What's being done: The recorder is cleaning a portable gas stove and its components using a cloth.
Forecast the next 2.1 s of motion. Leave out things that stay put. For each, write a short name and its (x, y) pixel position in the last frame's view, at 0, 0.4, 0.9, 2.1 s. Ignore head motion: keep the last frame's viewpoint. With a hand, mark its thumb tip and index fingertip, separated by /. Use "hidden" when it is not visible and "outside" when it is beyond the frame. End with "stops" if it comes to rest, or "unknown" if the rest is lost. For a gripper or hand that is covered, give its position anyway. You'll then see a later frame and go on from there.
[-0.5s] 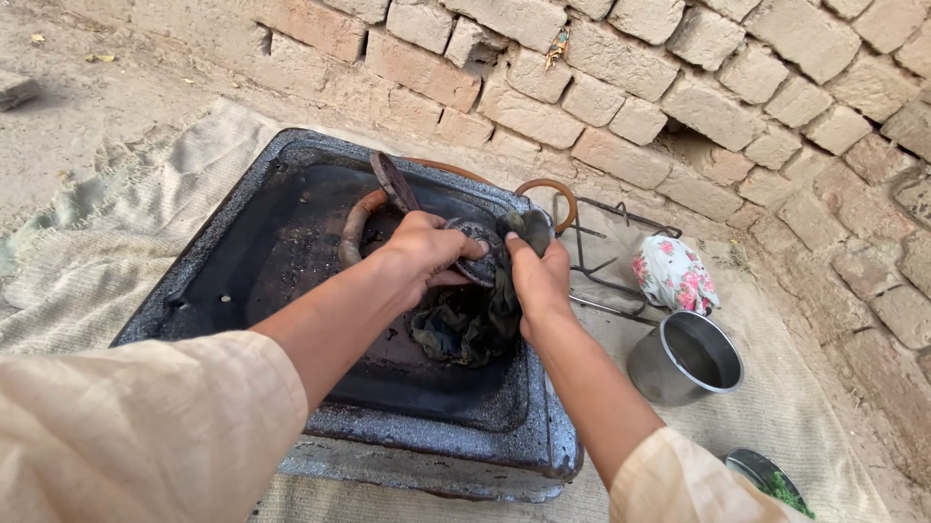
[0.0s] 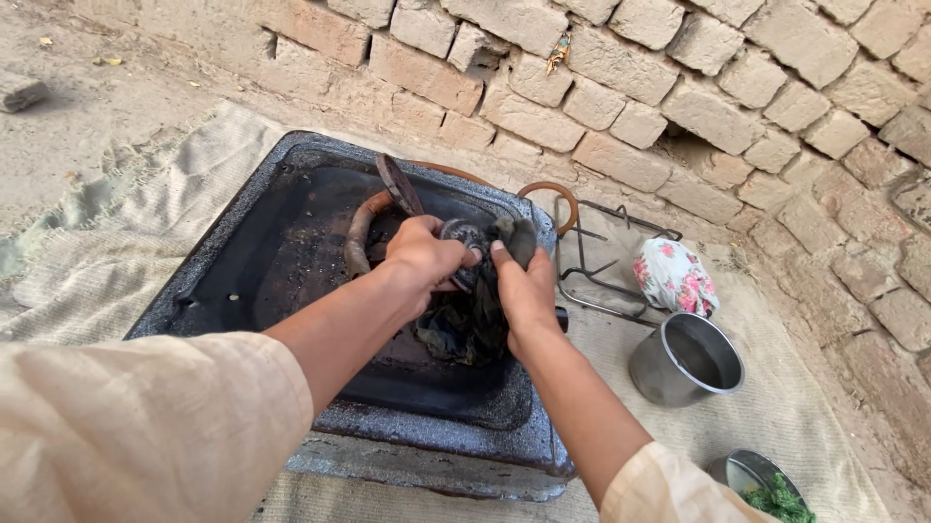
dark dirty cloth: (489, 295) (495, 290) (509, 281) (523, 268)
left hand: (473, 258)/(457, 242) (477, 247)/(457, 230) (486, 232)/(473, 229) (438, 203)/(486, 222)
right hand: (494, 243)/(497, 244) (505, 235)/(499, 235) (528, 220)/(513, 228) (544, 189)/(515, 199)

